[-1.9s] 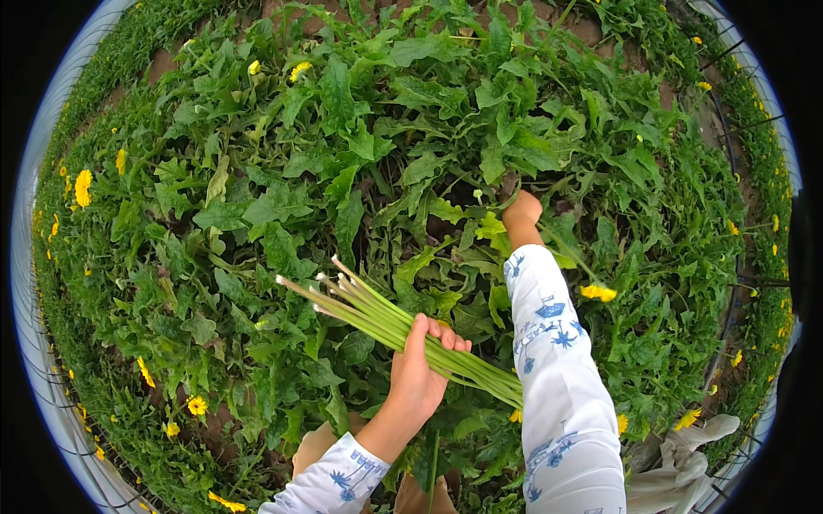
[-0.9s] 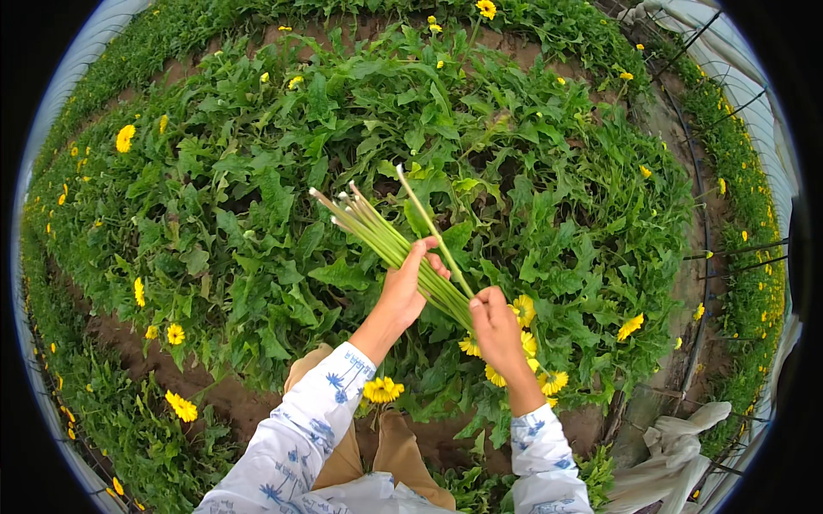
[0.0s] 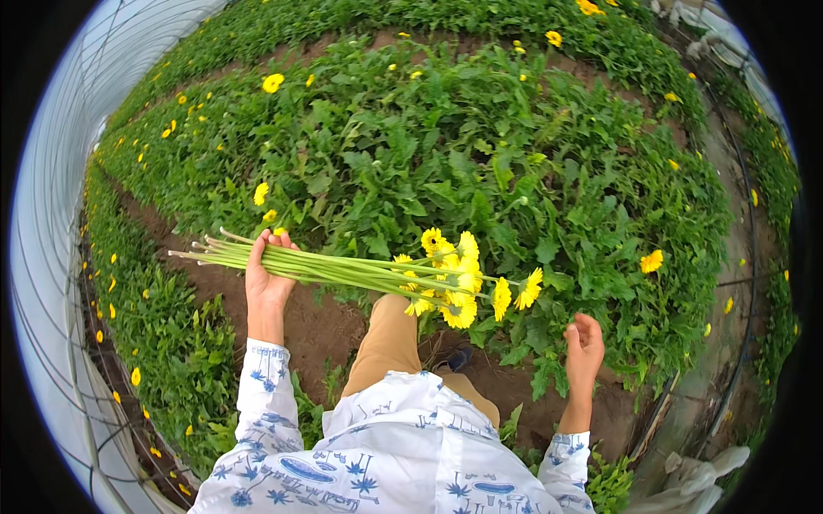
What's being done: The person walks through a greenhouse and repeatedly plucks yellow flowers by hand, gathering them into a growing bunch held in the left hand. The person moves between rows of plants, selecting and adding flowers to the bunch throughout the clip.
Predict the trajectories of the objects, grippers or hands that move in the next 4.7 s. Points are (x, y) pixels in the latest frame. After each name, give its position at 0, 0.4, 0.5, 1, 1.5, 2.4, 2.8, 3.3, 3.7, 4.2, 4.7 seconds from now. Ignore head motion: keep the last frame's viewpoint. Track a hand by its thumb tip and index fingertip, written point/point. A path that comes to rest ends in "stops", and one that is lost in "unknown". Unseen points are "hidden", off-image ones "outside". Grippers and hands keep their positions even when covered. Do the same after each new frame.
bunch of yellow flowers: (360, 274) (264, 319) (244, 325) (208, 303) (228, 285) (260, 285) (247, 270) (224, 263) (198, 266) (191, 238) (212, 226)
yellow flower with long stem: (279, 233) (279, 233) (279, 233) (279, 233) (290, 292) (309, 294) (215, 235) hidden hidden hidden hidden
yellow flower with long stem: (261, 194) (261, 194) (261, 194) (261, 194) (261, 194) (261, 194) (261, 194) (261, 194) (261, 194) (261, 194) (289, 196)
left hand: (261, 236)/(264, 232) (190, 307)/(195, 303) (181, 317)/(187, 314) (188, 292)/(194, 292) (216, 274)/(222, 274) (250, 274)/(256, 275) (241, 254)/(248, 258) (221, 249)/(227, 244) (182, 252)/(189, 251) (186, 228)/(191, 228) (214, 216)/(218, 218)
right hand: (572, 325)/(577, 314) (452, 281)/(453, 270) (410, 277)/(410, 268) (346, 273)/(342, 276) (359, 280)/(353, 281) (362, 276)/(360, 281) (318, 254)/(316, 261) (228, 247)/(234, 247) (243, 244)/(247, 241) (289, 226)/(291, 224) (314, 214)/(314, 210)

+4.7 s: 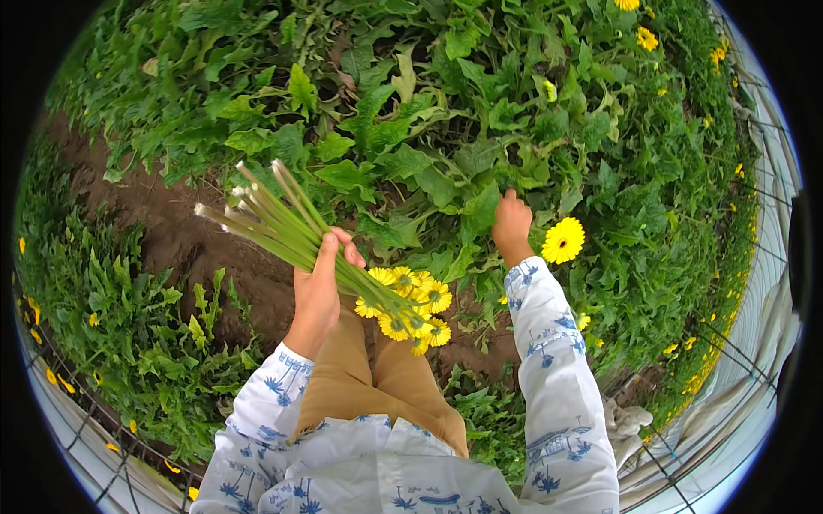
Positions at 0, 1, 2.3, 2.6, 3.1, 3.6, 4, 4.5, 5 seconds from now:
bunch of yellow flowers: (341, 270) (409, 255) (485, 276) (493, 280) (495, 254) (494, 177) (492, 154) (484, 143) (471, 156)
yellow flower with long stem: (561, 239) (547, 273) (625, 356) hidden hidden hidden hidden hidden hidden
yellow flower with long stem: (626, 4) (626, 4) (626, 4) (626, 4) (626, 4) (626, 4) (625, 54) (574, 149) (570, 187)
left hand: (330, 232)/(345, 240) (413, 230)/(420, 240) (505, 251)/(506, 256) (515, 266)/(514, 249) (495, 190)/(499, 204) (491, 128)/(496, 142) (490, 115)/(495, 130) (491, 120)/(497, 136) (478, 127)/(484, 142)
right hand: (502, 211)/(502, 203) (464, 202)/(468, 197) (554, 257)/(550, 261) (543, 267)/(541, 266) (550, 195)/(555, 187) (557, 30)/(553, 23) (539, 34)/(537, 36) (496, 76)/(497, 77) (485, 95)/(488, 98)

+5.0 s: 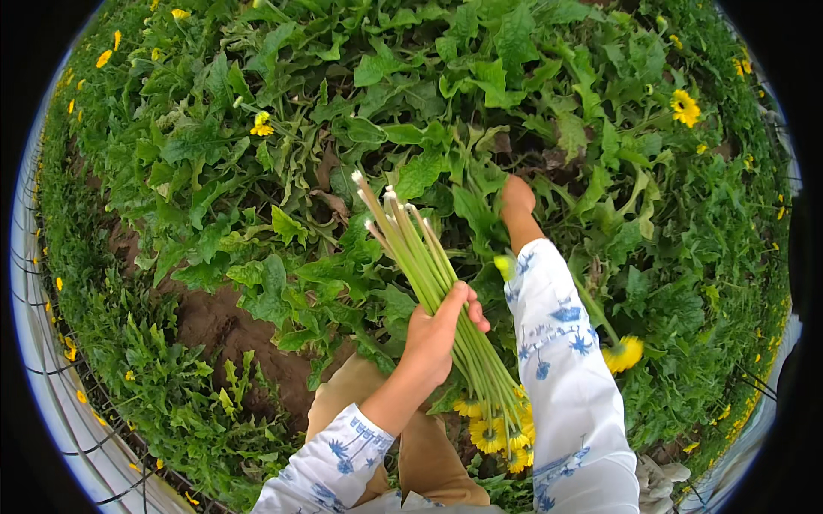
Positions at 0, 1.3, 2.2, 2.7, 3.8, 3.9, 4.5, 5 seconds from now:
bunch of yellow flowers: (453, 319) outside (157, 453) (101, 410) (51, 282) (48, 274) (56, 187) (70, 156)
left hand: (461, 283)/(470, 297) outside (122, 441)/(132, 446) (85, 413)/(91, 415) (40, 288)/(42, 288) (38, 280)/(41, 280) (52, 176)/(53, 180) (68, 139)/(70, 144)
right hand: (499, 189)/(503, 191) outside (256, 438)/(255, 424) (96, 356)/(91, 343) (66, 212)/(69, 200) (63, 208)/(66, 197) (77, 157)/(82, 150) (97, 127)/(102, 122)

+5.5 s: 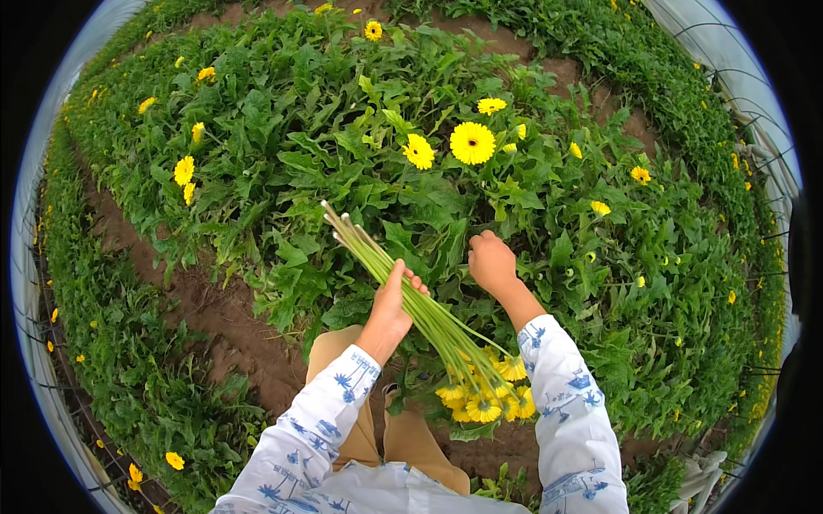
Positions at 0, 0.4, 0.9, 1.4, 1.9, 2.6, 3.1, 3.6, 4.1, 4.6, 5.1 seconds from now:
bunch of yellow flowers: (424, 311) (449, 276) (445, 244) (434, 243) (403, 238) (412, 250) (456, 270) (409, 315) (272, 427) (306, 511) (198, 402)
yellow flower with long stem: (472, 143) (472, 143) (527, 178) (523, 216) (505, 264) (524, 267) (503, 233) outside hidden hidden hidden
thin rubber band: hidden hidden hidden hidden hidden hidden hidden hidden hidden (358, 495) (268, 346)
left hand: (399, 260)/(407, 275) (443, 236)/(447, 252) (444, 219)/(450, 233) (432, 220)/(437, 234) (417, 230)/(421, 243) (422, 236)/(427, 249) (462, 237)/(470, 247) (406, 278)/(426, 273) (152, 376)/(203, 398) outside/(314, 490) (167, 402)/(226, 398)
right hand: (477, 254)/(478, 251) (450, 195)/(449, 193) (465, 196)/(466, 195) (466, 210)/(466, 210) (452, 200)/(458, 204) (469, 208)/(472, 213) (477, 248)/(477, 247) (423, 299)/(421, 290) (495, 373)/(494, 358) (405, 412)/(407, 391) (321, 353)/(314, 345)

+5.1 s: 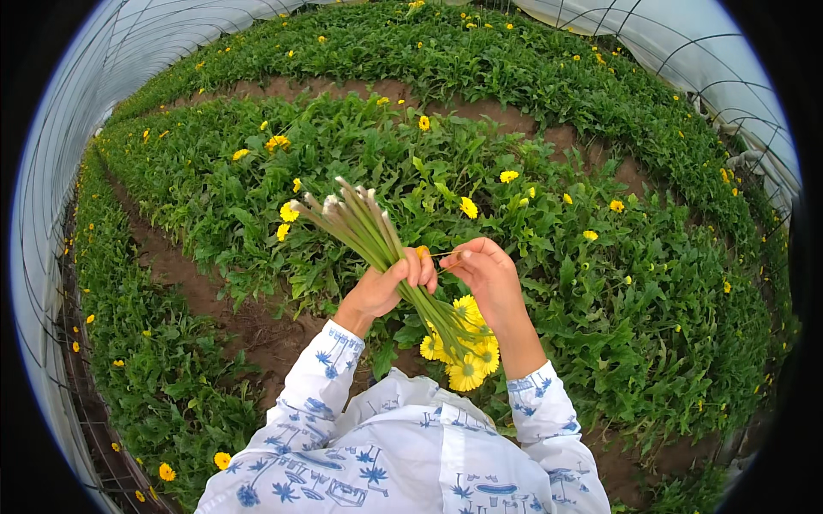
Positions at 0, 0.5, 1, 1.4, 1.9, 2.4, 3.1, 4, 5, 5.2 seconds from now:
bunch of yellow flowers: (405, 276) (400, 267) (405, 264) (409, 245) (391, 246) (410, 246) (434, 260) (393, 230) (419, 245) (414, 244)
thin rubber band: (440, 254) (447, 239) (419, 216) (431, 264) (433, 261) (431, 238) (449, 246) (426, 207) (458, 213) (464, 211)
left hand: (402, 263)/(409, 286) (406, 235)/(407, 255) (432, 256)/(430, 256) (435, 252)/(431, 242) (425, 255)/(424, 243) (433, 250)/(423, 237) (462, 270)/(468, 248) (423, 212)/(410, 209) (447, 231)/(446, 228) (447, 231)/(437, 236)
right hand: (466, 251)/(461, 250) (453, 244)/(447, 229) (402, 244)/(422, 183) (407, 315)/(422, 307) (421, 312)/(432, 312) (419, 252)/(433, 235) (443, 246)/(454, 230) (461, 215)/(468, 198) (472, 208)/(486, 195) (480, 210)/(500, 196)

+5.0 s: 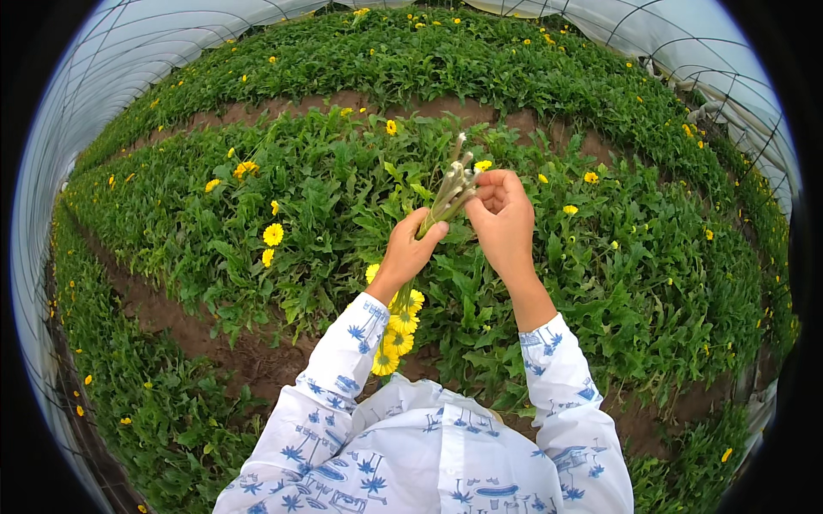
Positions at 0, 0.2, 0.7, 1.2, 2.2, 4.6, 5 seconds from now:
bunch of yellow flowers: (418, 244) (412, 245) (408, 239) (404, 239) (386, 246) (583, 277) (583, 277)
left hand: (444, 226)/(441, 223) (444, 226)/(433, 233) (453, 221)/(435, 228) (453, 221)/(432, 227) (407, 206)/(399, 216) (449, 301)/(452, 302) (420, 272)/(424, 273)
right hand: (470, 199)/(480, 184) (477, 200)/(494, 183) (491, 197)/(510, 185) (500, 196)/(515, 186) (457, 286)/(446, 283) (512, 303)/(511, 296) (442, 257)/(439, 253)

